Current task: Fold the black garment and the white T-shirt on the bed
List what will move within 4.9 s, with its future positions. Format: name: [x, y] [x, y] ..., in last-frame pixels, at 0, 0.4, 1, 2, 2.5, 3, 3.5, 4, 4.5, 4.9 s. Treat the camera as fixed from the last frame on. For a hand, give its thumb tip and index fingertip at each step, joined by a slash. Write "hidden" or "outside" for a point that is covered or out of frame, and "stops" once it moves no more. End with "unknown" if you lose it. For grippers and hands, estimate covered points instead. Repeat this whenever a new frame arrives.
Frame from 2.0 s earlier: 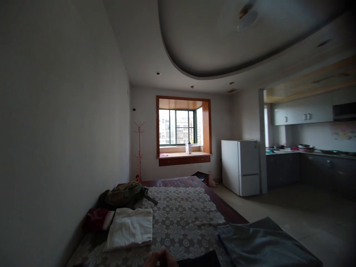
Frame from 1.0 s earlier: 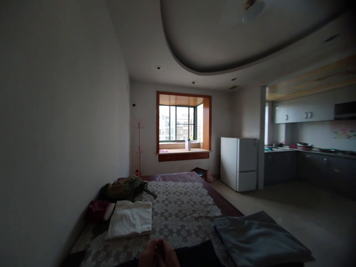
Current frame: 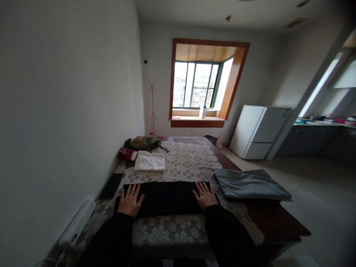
black garment: [167, 198] [165, 199] [164, 202] [190, 196] [188, 199] [188, 200] [215, 192] [244, 173] [245, 179] [241, 179]
left hand: [141, 196]/[139, 186] [126, 201]/[120, 194] [127, 200]/[122, 192] [173, 182]/[170, 166] [172, 198]/[170, 186] [173, 184]/[172, 185] [207, 171]/[206, 167] [218, 166]/[217, 168] [226, 180]/[218, 171] [231, 184]/[222, 174]
right hand: [194, 193]/[197, 183] [194, 192]/[196, 183] [194, 192]/[196, 184] [200, 175]/[187, 176] [204, 193]/[205, 180] [205, 195]/[205, 186] [223, 192]/[217, 187] [259, 168]/[258, 169] [264, 177]/[262, 169] [246, 175]/[240, 165]

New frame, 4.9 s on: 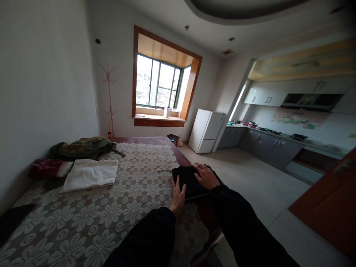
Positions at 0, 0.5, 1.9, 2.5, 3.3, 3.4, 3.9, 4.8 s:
black garment: [192, 182] [197, 180] stops
white printed T-shirt: [92, 174] [92, 174] [111, 169] outside outside [117, 264] outside [120, 180]
left hand: [185, 186]/[178, 176] [185, 189]/[177, 178] [91, 163]/[99, 162] outside outside/[103, 264] outside/[77, 252] outside [68, 187]/[71, 176]
right hand: [197, 174]/[193, 164] [184, 175]/[183, 168] [151, 209]/[148, 198] unknown

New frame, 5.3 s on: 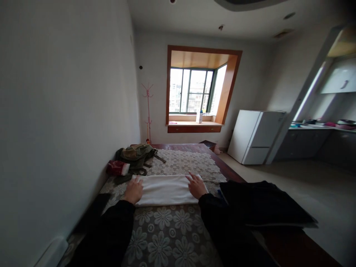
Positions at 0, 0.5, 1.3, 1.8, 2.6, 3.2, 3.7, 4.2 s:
white printed T-shirt: [166, 190] [168, 188] [167, 189] [167, 189] [168, 193] [169, 223] [170, 220] [168, 215]
left hand: [143, 188]/[146, 182] [165, 189]/[163, 180] [141, 179]/[144, 177] [134, 175]/[136, 175] [123, 188]/[125, 187] outside [134, 187]/[133, 183] [135, 176]/[134, 176]
right hand: [190, 185]/[186, 177] [171, 187]/[172, 179] [190, 181]/[189, 176] [200, 174]/[199, 174] [217, 191]/[216, 193] [248, 263]/outside [201, 183]/[200, 184] [197, 172]/[198, 173]

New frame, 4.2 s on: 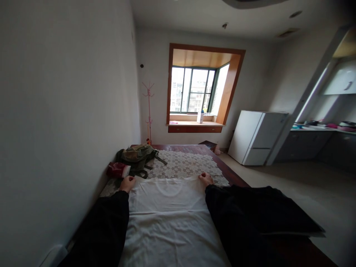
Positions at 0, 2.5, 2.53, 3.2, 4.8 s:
white printed T-shirt: [169, 221] outside outside outside [171, 237]
right hand: [199, 177]/[200, 177] outside outside outside [201, 187]/[201, 186]

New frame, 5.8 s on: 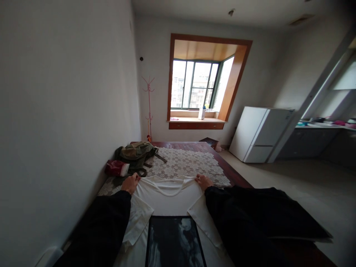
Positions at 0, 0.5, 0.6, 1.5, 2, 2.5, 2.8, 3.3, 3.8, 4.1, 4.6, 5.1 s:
white printed T-shirt: [171, 229] [171, 216] [172, 217] [172, 227] [172, 228] [173, 245] [173, 250] [174, 255] [174, 252] [164, 243] [165, 237] [166, 237]
left hand: [139, 178]/[138, 181] [140, 173]/[140, 175] [141, 175]/[141, 177] [153, 174]/[153, 172] [157, 186]/[154, 177] [150, 196]/[146, 185] [148, 203]/[141, 190] [150, 207]/[135, 192] [143, 202]/[141, 193] [130, 193]/[138, 188] [131, 190]/[138, 189] [136, 186]/[139, 185]
right hand: [196, 180]/[196, 181] [196, 173]/[195, 173] [195, 175]/[195, 176] [186, 174]/[185, 172] [183, 186]/[184, 177] [188, 195]/[190, 184] [191, 201]/[196, 189] [190, 206]/[200, 193] [188, 204]/[194, 192] [151, 205]/[155, 204] [150, 208]/[151, 206] [150, 209]/[152, 201]

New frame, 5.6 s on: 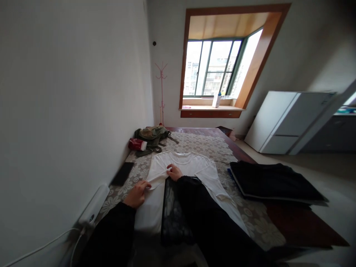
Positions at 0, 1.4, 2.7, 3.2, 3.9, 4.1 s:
left hand: [143, 195]/[152, 190] [146, 190]/[148, 191] [145, 193]/[148, 191] [148, 194]/[150, 192] [154, 190]/[154, 178] [153, 190]/[153, 178]
right hand: [168, 174]/[167, 170] [169, 173]/[167, 172] [170, 176]/[166, 173] [168, 176]/[164, 171] [150, 170]/[151, 161] [149, 169]/[151, 161]

